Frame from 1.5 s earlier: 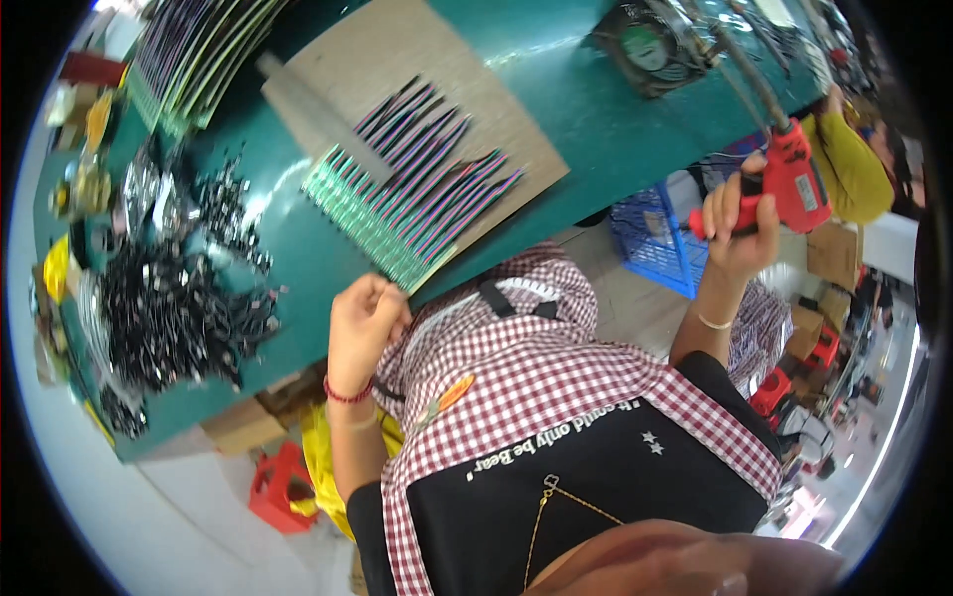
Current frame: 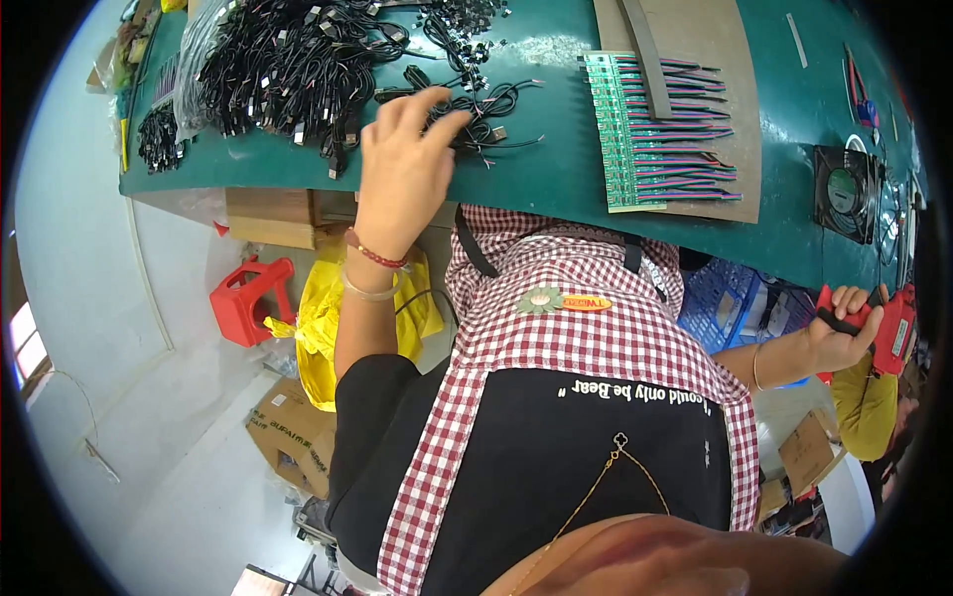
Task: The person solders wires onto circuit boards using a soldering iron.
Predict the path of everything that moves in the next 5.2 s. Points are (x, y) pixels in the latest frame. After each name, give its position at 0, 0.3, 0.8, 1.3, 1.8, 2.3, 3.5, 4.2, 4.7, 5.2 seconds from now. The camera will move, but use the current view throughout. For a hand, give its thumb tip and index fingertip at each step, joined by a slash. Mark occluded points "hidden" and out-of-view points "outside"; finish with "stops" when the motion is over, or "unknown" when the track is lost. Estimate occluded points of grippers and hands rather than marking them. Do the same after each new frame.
red soldering gun: (890, 328) (886, 319) (812, 160) (776, 161) (768, 151) (729, 127) (707, 94) (705, 132) (773, 158) (754, 194)
coiled black USB cable: (471, 136) (446, 127) (576, 129) (624, 176) hidden hidden hidden hidden (537, 73) (565, 68)
left hand: (441, 147)/(462, 113) (467, 121)/(464, 112) (633, 122)/(632, 132) (671, 176)/(663, 165) (665, 147)/(666, 148) (632, 139)/(629, 151) (616, 131)/(603, 120) (615, 168)/(617, 168) (566, 71)/(557, 64) (576, 62)/(573, 59)
right hand: (877, 314)/(880, 283) (869, 311)/(871, 276) (745, 173)/(757, 126) (707, 180)/(715, 159) (701, 171)/(726, 154) (682, 167)/(681, 146) (655, 147)/(665, 115) (655, 179)/(658, 168) (750, 175)/(729, 141) (727, 210)/(712, 189)

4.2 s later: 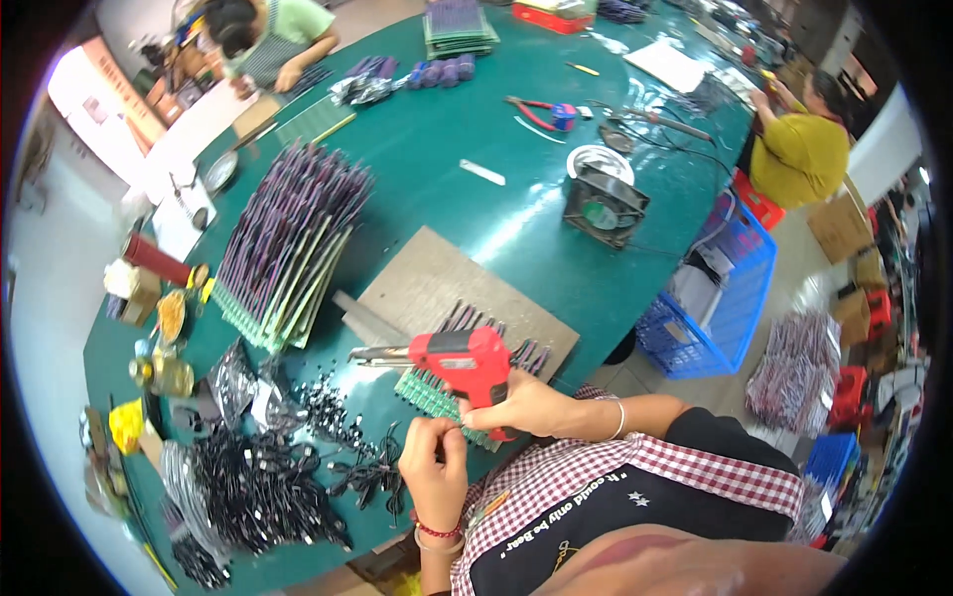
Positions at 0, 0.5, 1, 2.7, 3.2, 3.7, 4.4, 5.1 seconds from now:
red soldering gun: (465, 361) (508, 312) (534, 332) (531, 349) (536, 355) (539, 352) stops
coiled black USB cable: hidden (379, 421) (394, 394) (399, 395) (399, 395) (400, 396) hidden hidden
left hand: (452, 431)/(452, 431) (387, 406)/(380, 407) (392, 385)/(389, 385) (397, 383)/(393, 388) unknown
right hand: (468, 417)/(466, 409) (505, 347)/(488, 334) (530, 365)/(520, 359) (522, 390)/(527, 387) (528, 399)/(525, 378) (530, 394)/(531, 382) stops

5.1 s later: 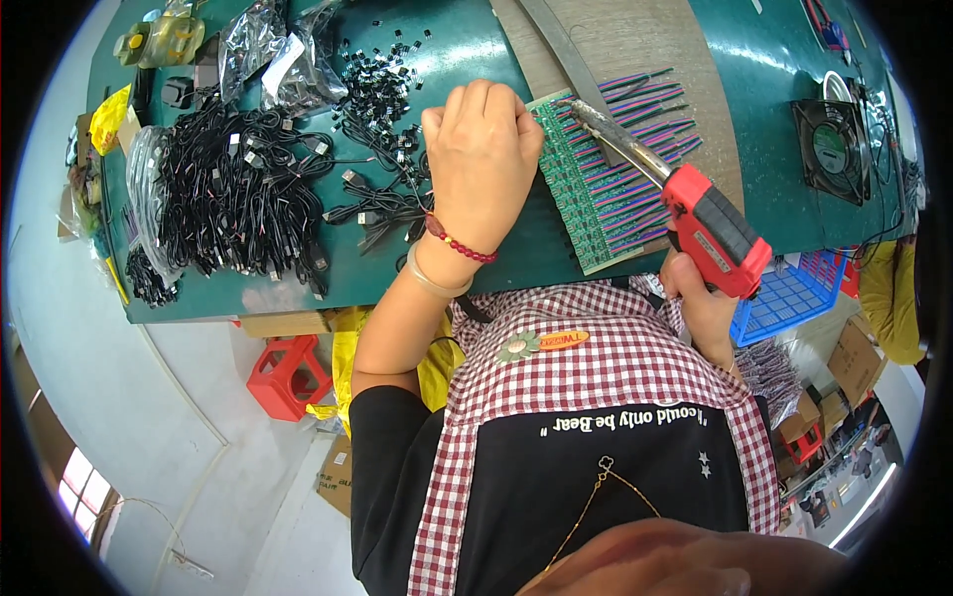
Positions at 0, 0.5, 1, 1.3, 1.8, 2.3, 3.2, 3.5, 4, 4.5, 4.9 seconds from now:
red soldering gun: (715, 231) (740, 222) (754, 230) (761, 223) (700, 199) (733, 166) (762, 208) (721, 216) (707, 219) stops
coiled black USB cable: hidden (446, 183) (435, 192) (407, 210) (576, 256) (556, 231) (487, 139) hidden hidden hidden hidden
left hand: (518, 115)/(513, 117) (439, 201)/(436, 184) (414, 212)/(416, 201) (422, 195)/(416, 191) (602, 239)/(592, 235) (606, 231)/(595, 235) (528, 160)/(521, 155) (525, 127)/(519, 121) (526, 121)/(519, 117) stops
right hand: (668, 259)/(674, 245) (691, 249)/(692, 219) (709, 250)/(704, 211) (709, 249)/(706, 204) (627, 236)/(636, 219) (663, 219)/(676, 155) (709, 233)/(708, 191) (681, 246)/(678, 224) (668, 250)/(669, 231) (664, 252)/(668, 247) (663, 254)/(666, 241)

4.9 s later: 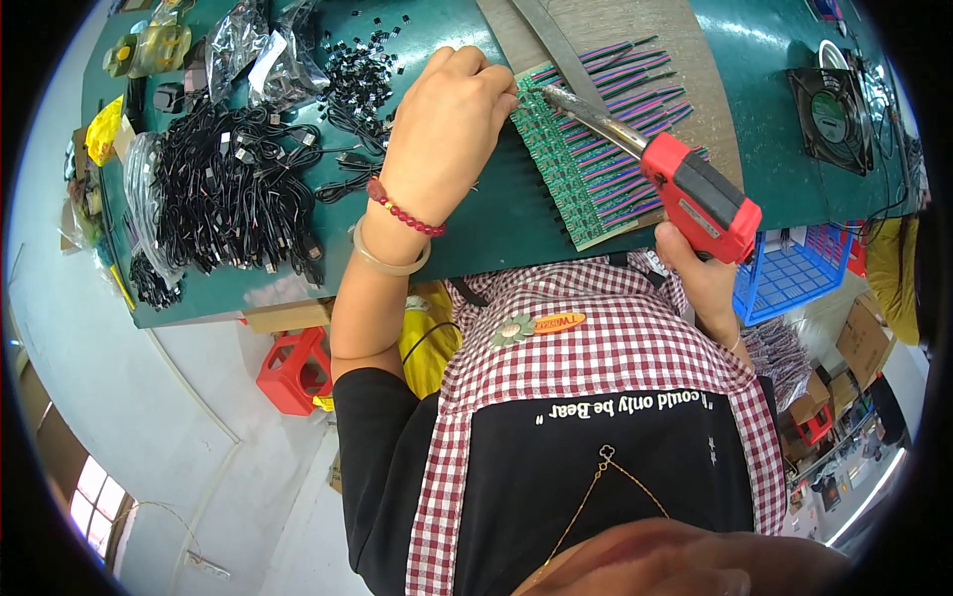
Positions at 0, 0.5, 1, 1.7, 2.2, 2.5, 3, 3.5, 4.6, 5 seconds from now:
red soldering gun: (700, 198) (704, 197) (697, 197) (711, 201) (709, 201) (706, 206) (695, 210) (706, 211) (745, 203) (751, 202)
left hand: (510, 95)/(502, 92) (509, 96)/(502, 92) (509, 95)/(498, 93) (509, 98)/(498, 95) (508, 96)/(496, 96) (509, 95)/(496, 95) (509, 91)/(498, 94) (508, 90)/(498, 91) (431, 198)/(419, 172) (434, 177)/(423, 160)
right hand: (658, 228)/(662, 215) (659, 232)/(665, 211) (656, 231)/(660, 211) (661, 236)/(667, 212) (662, 237)/(668, 211) (665, 237)/(671, 211) (658, 237)/(664, 218) (660, 243)/(668, 214) (688, 228)/(695, 209) (698, 224)/(699, 192)

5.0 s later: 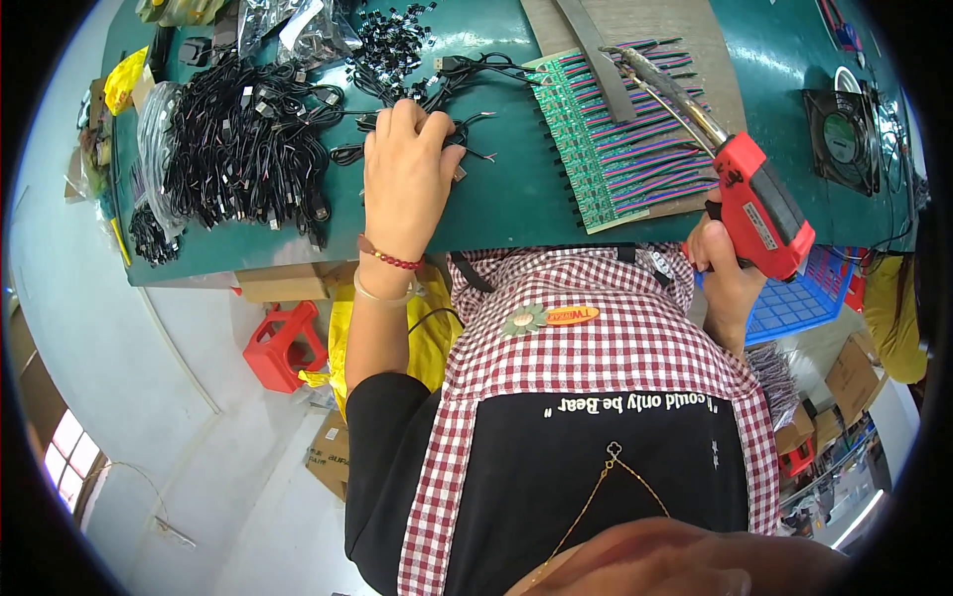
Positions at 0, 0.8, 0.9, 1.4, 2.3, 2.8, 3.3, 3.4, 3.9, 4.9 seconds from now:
red soldering gun: (761, 206) (735, 145) (729, 141) (743, 156) (731, 142) (732, 147) (760, 163) (740, 143) (716, 137) (741, 191)
coiled black USB cable: (453, 137) (552, 190) (570, 202) (574, 201) hidden hidden (587, 233) (571, 211) (577, 197) (517, 115)
left hand: (452, 150)/(444, 131) (585, 176)/(590, 174) (592, 187)/(595, 185) (611, 192)/(605, 185) (612, 180)/(625, 186) (617, 197)/(627, 190) (628, 225)/(619, 219) (615, 205)/(608, 197) (609, 186)/(604, 179) (535, 103)/(529, 100)
right hand: (709, 222)/(712, 192) (655, 178)/(660, 148) (652, 180)/(656, 155) (650, 194)/(664, 163) (653, 185)/(659, 176) (660, 197)/(665, 182) (659, 205)/(688, 143) (651, 199)/(676, 137) (643, 195)/(653, 166) (709, 222)/(697, 189)

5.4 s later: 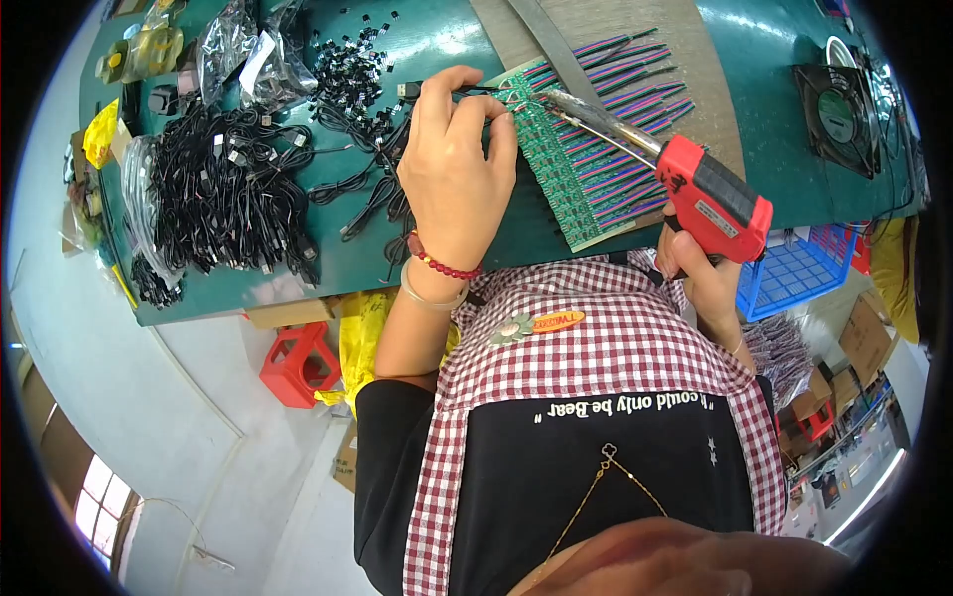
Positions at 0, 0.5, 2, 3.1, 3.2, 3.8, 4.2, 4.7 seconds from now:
red soldering gun: (712, 200) (704, 206) (715, 207) (703, 219) (708, 221) (710, 222) (703, 222) (717, 222)
coiled black USB cable: (488, 128) (492, 127) (510, 108) (518, 112) (517, 112) hidden hidden hidden
right hand: (674, 237)/(666, 208) (661, 245)/(664, 226) (672, 247)/(671, 217) (657, 260)/(661, 233) (659, 259)/(664, 232) (662, 262)/(664, 239) (656, 261)/(660, 239) (669, 256)/(672, 234)

